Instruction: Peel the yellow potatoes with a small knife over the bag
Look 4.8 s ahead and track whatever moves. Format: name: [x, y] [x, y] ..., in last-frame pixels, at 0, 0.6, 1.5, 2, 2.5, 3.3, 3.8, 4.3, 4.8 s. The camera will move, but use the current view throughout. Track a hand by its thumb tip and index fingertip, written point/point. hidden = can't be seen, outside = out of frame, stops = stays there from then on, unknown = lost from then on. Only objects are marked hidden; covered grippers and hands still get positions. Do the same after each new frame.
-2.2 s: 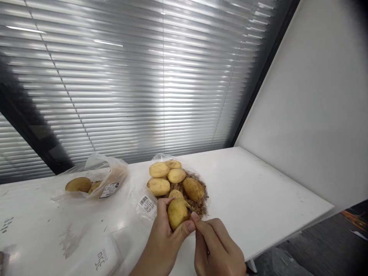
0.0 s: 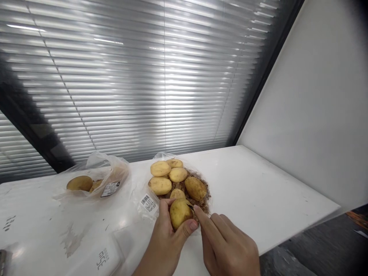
small black knife: [193, 209] [195, 210] [193, 209] [196, 201] [197, 215] [194, 207] [197, 204] [196, 207] [196, 209]
left hand: [193, 215]/[182, 208] [194, 217]/[183, 208] [194, 218]/[182, 206] [190, 210]/[179, 203] [187, 205]/[181, 196] [189, 209]/[183, 203] [194, 214]/[186, 203] [193, 213]/[185, 201] [194, 213]/[181, 197]
right hand: [205, 222]/[195, 208] [206, 222]/[194, 209] [206, 222]/[196, 210] [207, 210]/[198, 205] [208, 230]/[199, 217] [201, 221]/[196, 207] [205, 221]/[199, 207] stops

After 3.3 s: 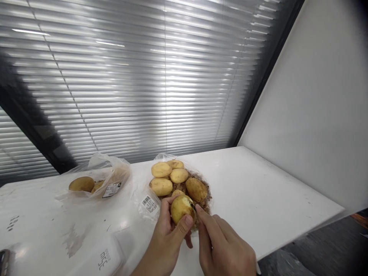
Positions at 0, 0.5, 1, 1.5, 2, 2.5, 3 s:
left hand: [190, 210]/[184, 204] [195, 215]/[187, 204] [194, 214]/[186, 202] [195, 214]/[181, 197] [198, 220]/[183, 199] [196, 215]/[181, 197] [194, 214]/[180, 199]
right hand: [202, 222]/[197, 208] [206, 221]/[199, 207] stops

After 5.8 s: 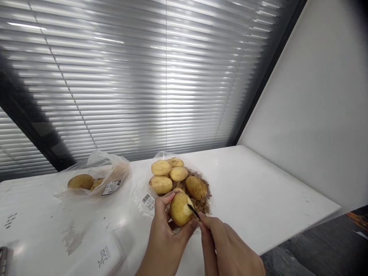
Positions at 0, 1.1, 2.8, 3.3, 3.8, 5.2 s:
small black knife: [197, 215] [196, 208] [195, 216] [197, 206] [194, 215] hidden
right hand: [206, 227]/[201, 221] [203, 220]/[196, 213] [201, 230]/[197, 217] [202, 223]/[197, 211] [202, 229]/[195, 217] unknown

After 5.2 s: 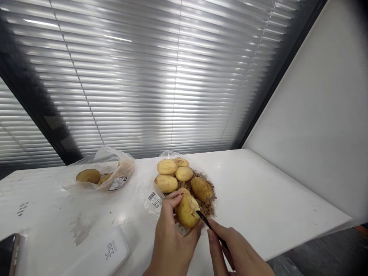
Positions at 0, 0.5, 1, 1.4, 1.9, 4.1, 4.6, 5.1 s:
small black knife: hidden hidden [209, 222] [204, 214] hidden hidden hidden [208, 223]
left hand: [195, 215]/[183, 198] [197, 216]/[184, 200] [201, 218]/[187, 200] [202, 219]/[187, 203] [200, 219]/[186, 201] [203, 221]/[188, 203] [201, 218]/[187, 201] [200, 219]/[187, 199]

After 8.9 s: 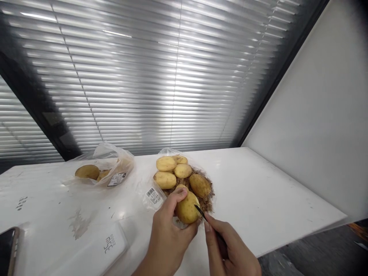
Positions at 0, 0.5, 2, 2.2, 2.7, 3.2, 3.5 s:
small black knife: [205, 218] [203, 214] [200, 209] [200, 207] [206, 208] [200, 215] [200, 209]
left hand: [196, 216]/[190, 197] [198, 216]/[190, 196] [190, 215]/[189, 195] stops
right hand: [209, 226]/[202, 218] [205, 223]/[200, 214] [205, 216]/[198, 210] [206, 217]/[197, 211] [207, 218]/[203, 209] [204, 228]/[199, 216] [203, 221]/[198, 211]

